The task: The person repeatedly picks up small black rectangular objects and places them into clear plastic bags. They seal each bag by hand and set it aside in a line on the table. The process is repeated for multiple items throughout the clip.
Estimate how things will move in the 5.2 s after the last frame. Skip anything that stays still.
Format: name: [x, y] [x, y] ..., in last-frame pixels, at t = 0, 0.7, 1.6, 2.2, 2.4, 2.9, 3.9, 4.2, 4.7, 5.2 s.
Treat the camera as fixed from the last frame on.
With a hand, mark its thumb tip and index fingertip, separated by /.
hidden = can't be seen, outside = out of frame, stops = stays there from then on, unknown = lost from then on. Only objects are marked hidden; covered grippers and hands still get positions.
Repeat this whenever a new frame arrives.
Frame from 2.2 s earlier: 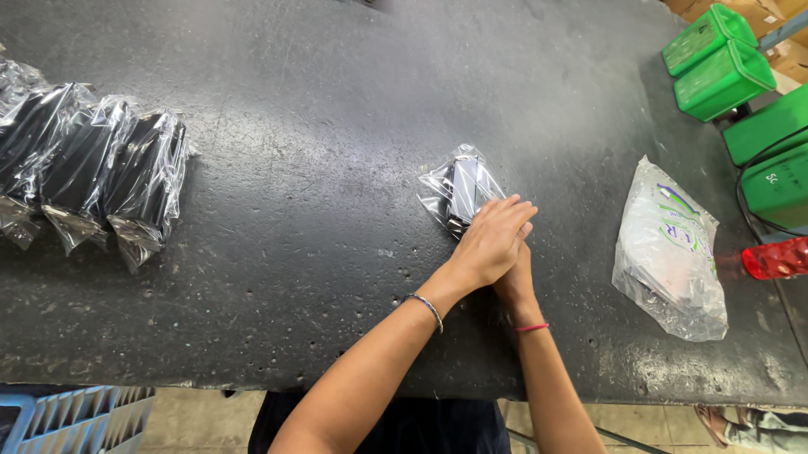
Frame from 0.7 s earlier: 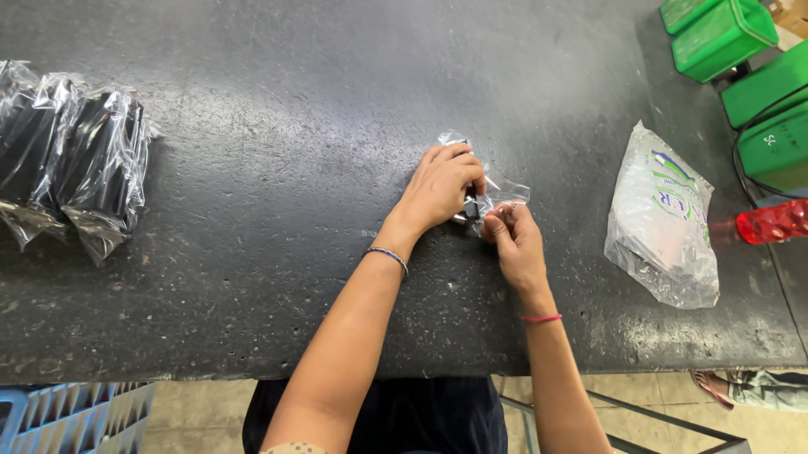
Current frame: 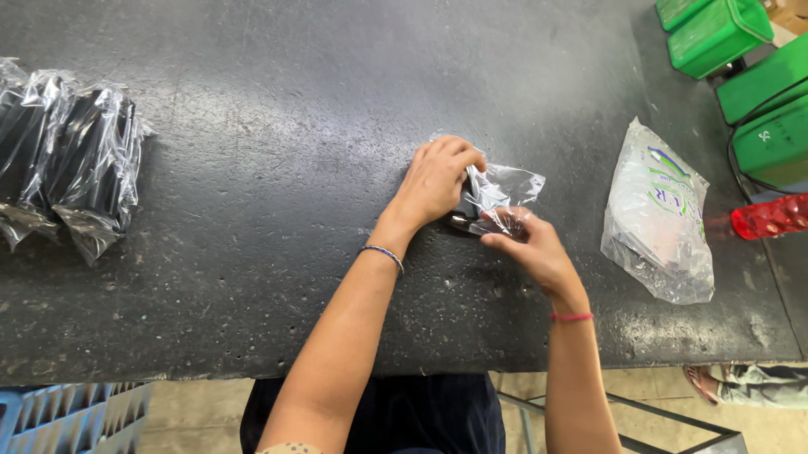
black rectangular object in clear plastic bag: [468, 193] [470, 197] [442, 237] [435, 198] [431, 182] [422, 177] [389, 197] [384, 202] [388, 202] [379, 201]
left hand: [460, 178]/[478, 173] [468, 181]/[472, 180] [464, 205]/[441, 180] [445, 147]/[432, 148] [444, 133]/[429, 133] [396, 100]/[369, 77] [405, 148]/[398, 142] [399, 153]/[386, 147] [405, 167]/[397, 145] [411, 171]/[404, 137]
right hand: [487, 240]/[491, 218] [498, 239]/[498, 219] [490, 205]/[489, 192] [492, 176]/[473, 172] [467, 159]/[450, 144] [456, 170]/[445, 155] [414, 179]/[400, 169] [409, 181]/[395, 173] [415, 178]/[402, 164] [407, 188]/[402, 165]

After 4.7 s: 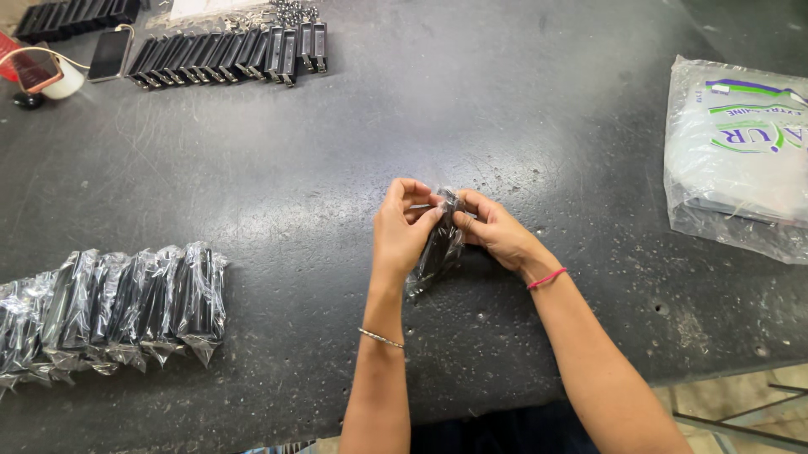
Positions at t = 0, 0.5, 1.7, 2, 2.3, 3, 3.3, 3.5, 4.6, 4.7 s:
black rectangular object in clear plastic bag: [437, 243] [431, 245] [443, 213] [443, 211] [448, 210] stops
left hand: [439, 208]/[426, 191] [448, 209]/[435, 180] [441, 214]/[449, 192] [446, 212]/[448, 194] [447, 210]/[450, 194] [453, 209]/[454, 194] [454, 211]/[454, 195] [450, 213]/[450, 187] [453, 212]/[442, 191] [453, 213]/[442, 193]
right hand: [454, 213]/[442, 204] [452, 224]/[443, 204] [460, 189]/[455, 187] [458, 194]/[453, 191] [464, 193]/[454, 191] [458, 216]/[456, 197] [465, 198]/[457, 196] stops

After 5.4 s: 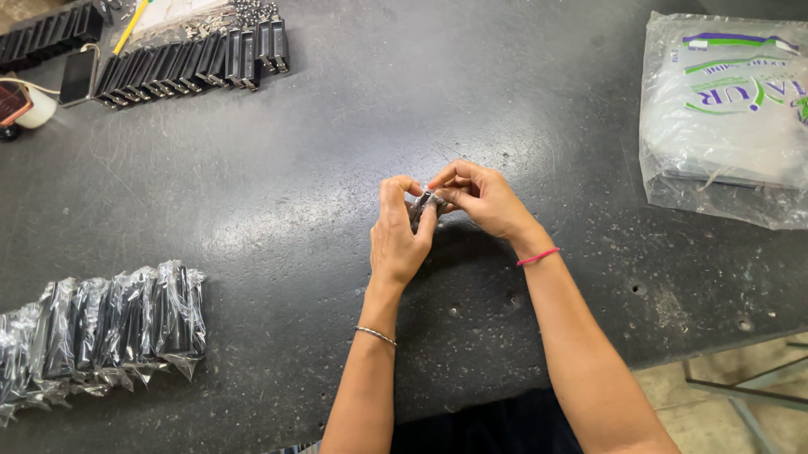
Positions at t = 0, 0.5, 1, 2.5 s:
black rectangular object in clear plastic bag: [423, 208] [454, 162] [368, 166] hidden
left hand: [433, 204]/[417, 191] [456, 165]/[444, 148] [377, 186]/[355, 159] [504, 377]/[518, 330]
right hand: [442, 190]/[435, 187] [468, 155]/[460, 147] [458, 142]/[450, 138] [440, 160]/[434, 162]

